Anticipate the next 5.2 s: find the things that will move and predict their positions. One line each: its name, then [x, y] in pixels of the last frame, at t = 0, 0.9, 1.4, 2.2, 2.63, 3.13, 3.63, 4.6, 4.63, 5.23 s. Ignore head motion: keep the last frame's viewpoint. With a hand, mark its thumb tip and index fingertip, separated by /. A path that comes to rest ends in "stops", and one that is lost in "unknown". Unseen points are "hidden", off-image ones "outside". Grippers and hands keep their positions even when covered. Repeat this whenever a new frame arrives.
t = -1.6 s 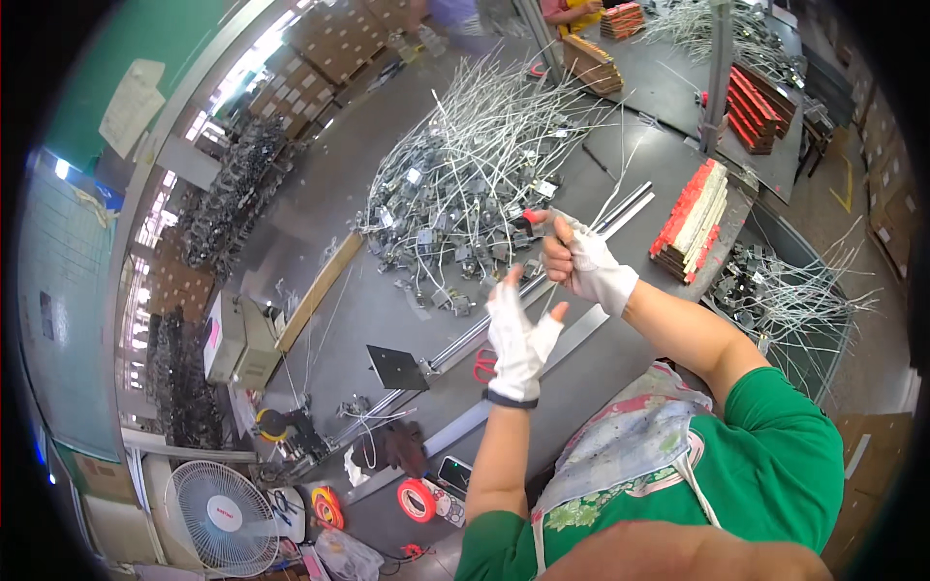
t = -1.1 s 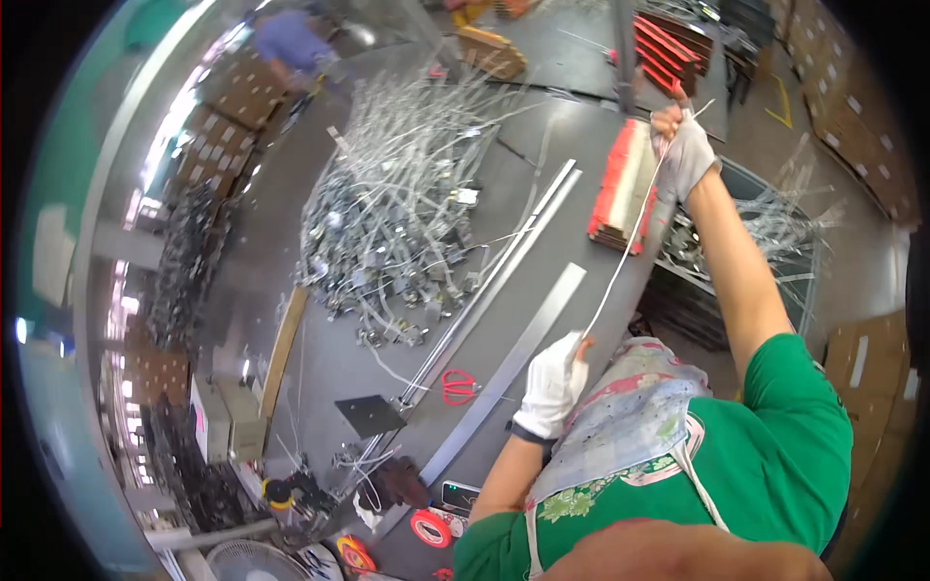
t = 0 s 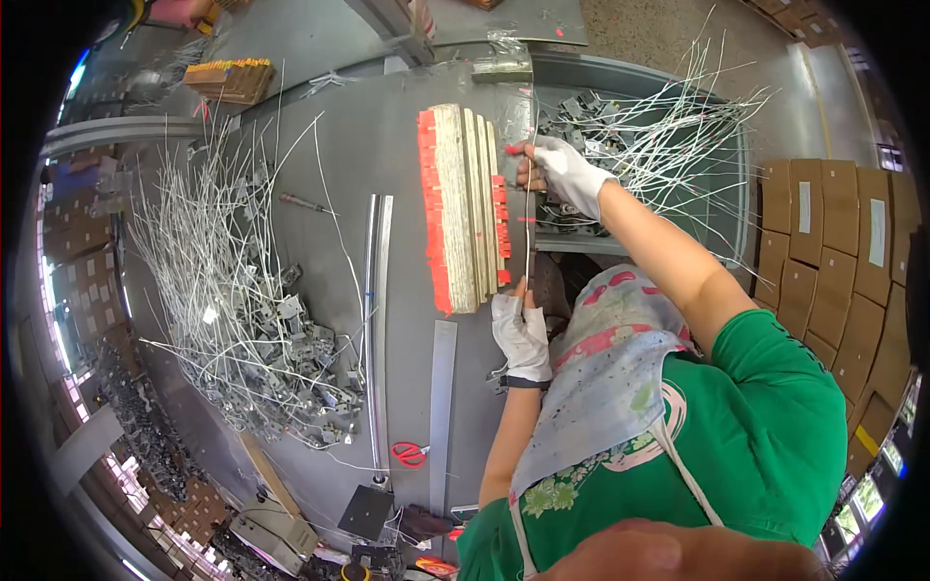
metal thermostat with white lead: [527, 247] [534, 253] [528, 266] [497, 361] [513, 370] hidden hidden hidden hidden hidden
metal thermostat with white lead: hidden hidden hidden hidden hidden hidden [375, 388] [536, 244] stops
left hand: [526, 296]/[522, 277] [538, 286]/[533, 267] [533, 299]/[526, 285] [510, 394]/[502, 381] [513, 391]/[516, 378] [354, 379]/[337, 383] [473, 406]/[456, 396] [531, 293]/[525, 274] [531, 297]/[525, 278] [534, 290]/[527, 275]
right hand: [524, 146]/[513, 151] [539, 221]/[537, 222] [526, 223]/[525, 228] [514, 336]/[519, 286] [525, 356]/[524, 309] [726, 130]/[718, 130] [446, 397]/[429, 366] [550, 163]/[535, 166] [542, 166]/[528, 171] [544, 213]/[541, 218]

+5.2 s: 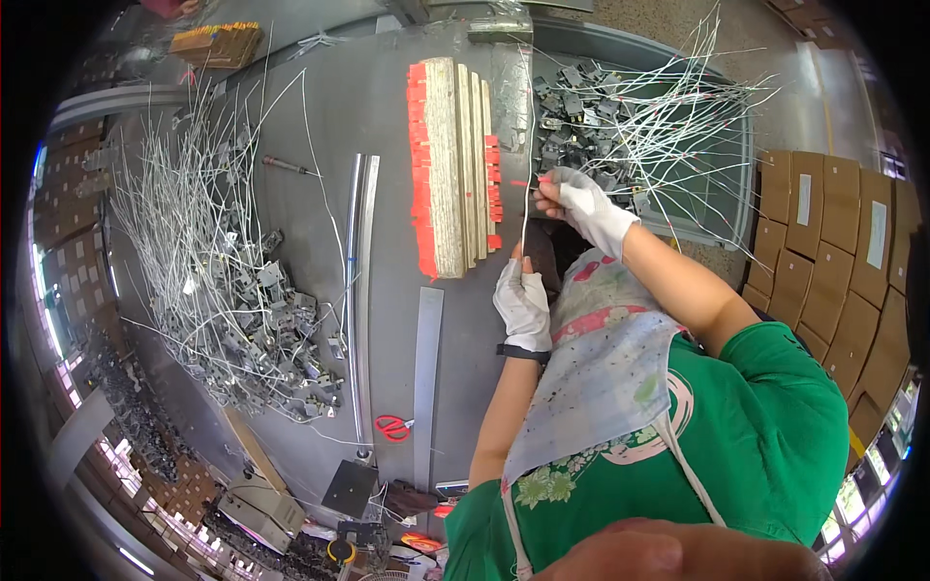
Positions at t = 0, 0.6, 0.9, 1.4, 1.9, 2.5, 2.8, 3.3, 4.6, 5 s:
metal thermostat with white lead: [526, 211] [527, 214] [529, 239] [636, 145] [645, 93] hidden hidden hidden hidden hidden
metal thermostat with white lead: [330, 215] [330, 215] [330, 215] [330, 215] [330, 215] [330, 215] [330, 215] [330, 215] [330, 215] [351, 226]
bunch of thermostats with white leads: [632, 123] [632, 123] [632, 123] [632, 123] [632, 123] [645, 124] [641, 147] [648, 154] [645, 149] [639, 141]
left hand: [527, 258]/[521, 242] [529, 275]/[523, 257] [523, 302]/[528, 282] [563, 286]/[547, 251] [581, 254]/[574, 234] [588, 243]/[584, 223] [580, 264]/[575, 246] [580, 273]/[580, 253] [546, 288]/[541, 268] [351, 320]/[345, 316]
right hand: [541, 178]/[537, 183] [534, 185]/[521, 183] [539, 216]/[527, 207] [691, 88]/[684, 89] [650, 68]/[652, 69] [581, 135]/[576, 115] [670, 119]/[681, 104] [757, 165]/[767, 152] [747, 164]/[757, 153] [701, 149]/[708, 125]

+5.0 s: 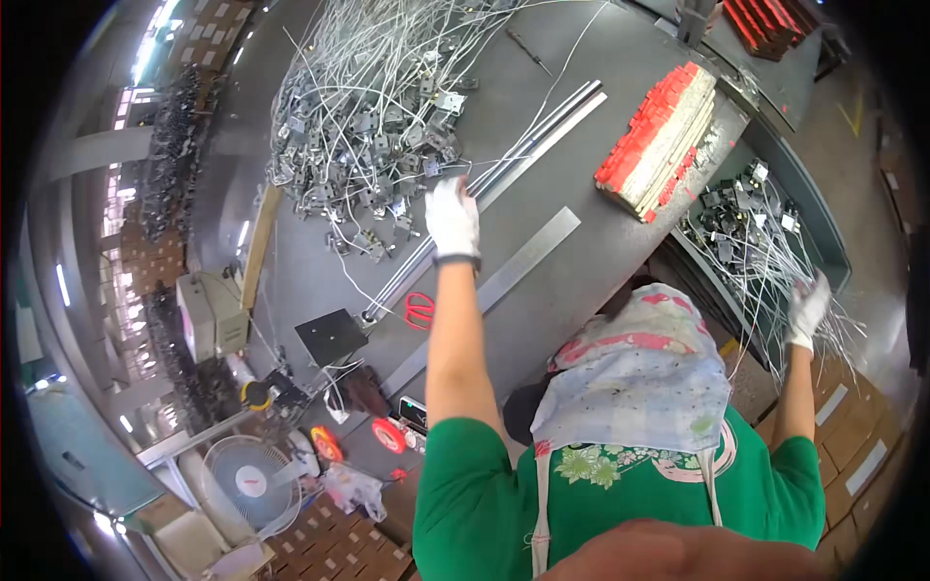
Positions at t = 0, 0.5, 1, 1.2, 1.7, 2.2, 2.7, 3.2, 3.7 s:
metal thermostat with white lead: [529, 128] [467, 180] [532, 313] [569, 306] [667, 234] [676, 216] [677, 216] [677, 216] [662, 221]
left hand: [469, 193]/[464, 187] [459, 226]/[459, 231] [528, 350]/[528, 349] [545, 358]/[545, 347] [640, 259]/[644, 247] [655, 242]/[670, 221] [654, 244]/[668, 221] [659, 243]/[672, 225] [641, 256]/[644, 241]
right hand: [799, 281]/[815, 266] [659, 208]/[655, 211] [608, 251]/[601, 239] [587, 244]/[580, 221] [721, 170]/[703, 164] [709, 170]/[699, 170] [696, 210]/[708, 200] [691, 204]/[709, 197] [702, 212]/[727, 182]

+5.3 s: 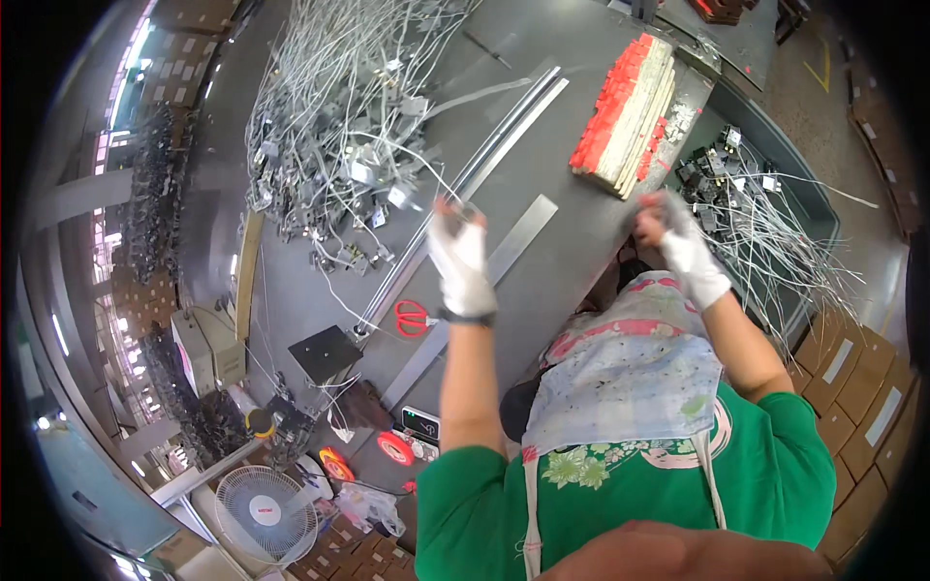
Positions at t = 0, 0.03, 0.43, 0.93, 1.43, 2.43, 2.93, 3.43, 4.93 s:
metal thermostat with white lead: [414, 154] [427, 174] [456, 257] [506, 242] [633, 206] [657, 196] [660, 197] [646, 206] hidden
metal thermostat with white lead: hidden hidden [422, 233] [422, 233] [422, 233] [422, 233] [422, 233] [422, 233] [523, 236]
left hand: [468, 208]/[437, 190] [485, 230]/[454, 209] [535, 364]/[510, 324] [496, 393]/[487, 390] [607, 245]/[610, 226] [642, 217]/[654, 197] [647, 216]/[657, 198] [629, 236]/[638, 215] [546, 294]/[544, 274]
right hand: [653, 212]/[654, 192] [629, 224]/[629, 202] [442, 245]/[444, 256] [512, 46]/[483, 47] [677, 135]/[661, 128] [679, 186]/[677, 185] [674, 176]/[677, 175] [659, 189]/[672, 184] [539, 270]/[527, 239]

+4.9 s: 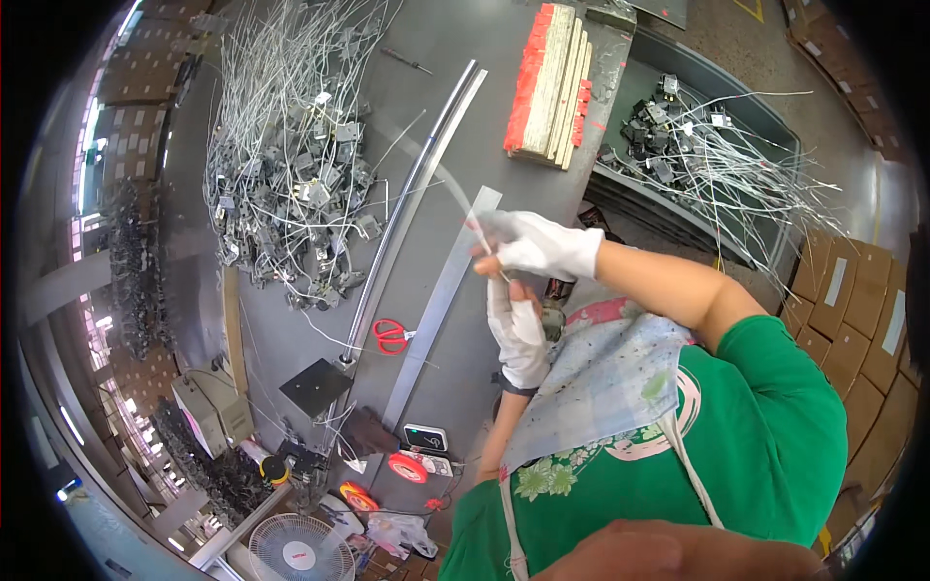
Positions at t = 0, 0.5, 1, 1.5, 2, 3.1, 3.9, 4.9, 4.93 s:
metal thermostat with white lead: [480, 232] [579, 174] [593, 155] [592, 166] [586, 162] [561, 196] hidden hidden hidden
metal thermostat with white lead: hidden hidden hidden hidden hidden hidden [409, 184] [544, 204] [555, 197]
left hand: [508, 280]/[504, 263] [556, 226]/[556, 212] [582, 192]/[582, 173] [581, 194]/[583, 178] [572, 200]/[573, 182] [532, 269]/[535, 249] [389, 235]/[378, 226] [503, 235]/[514, 216] [516, 235]/[526, 215]
right hand: [491, 257]/[476, 232] [591, 103]/[576, 107] [601, 99]/[596, 108] [608, 141]/[602, 148] [602, 132]/[599, 134] [572, 191]/[568, 137] [792, 167]/[784, 169] [558, 186]/[554, 171] [567, 169]/[560, 158]

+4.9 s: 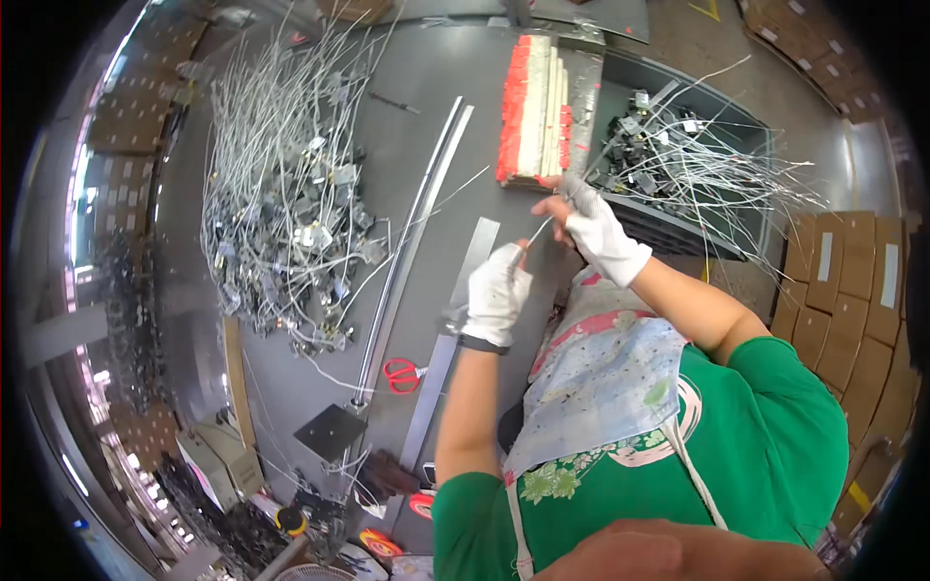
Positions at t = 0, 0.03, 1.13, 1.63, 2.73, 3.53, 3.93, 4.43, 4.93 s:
metal thermostat with white lead: [543, 225] [553, 217] [589, 175] [587, 172] hidden hidden hidden hidden hidden
metal thermostat with white lead: [414, 225] [414, 225] [414, 225] [414, 225] [414, 225] [548, 216] [585, 179] [589, 172] [589, 169]
left hand: [507, 260]/[516, 240] [519, 258]/[527, 238] [581, 215]/[579, 185] [575, 212]/[573, 186] [395, 278]/[380, 268] [539, 254]/[539, 231] [581, 206]/[578, 189] [586, 196]/[584, 180] [584, 197]/[582, 181]
right hand: [557, 205]/[550, 192] [563, 188]/[555, 179] [601, 158]/[599, 165] [596, 152]/[585, 153] [767, 156]/[760, 156] [560, 173]/[552, 175] [592, 128]/[588, 130] [581, 120]/[582, 122] [581, 117]/[579, 124]

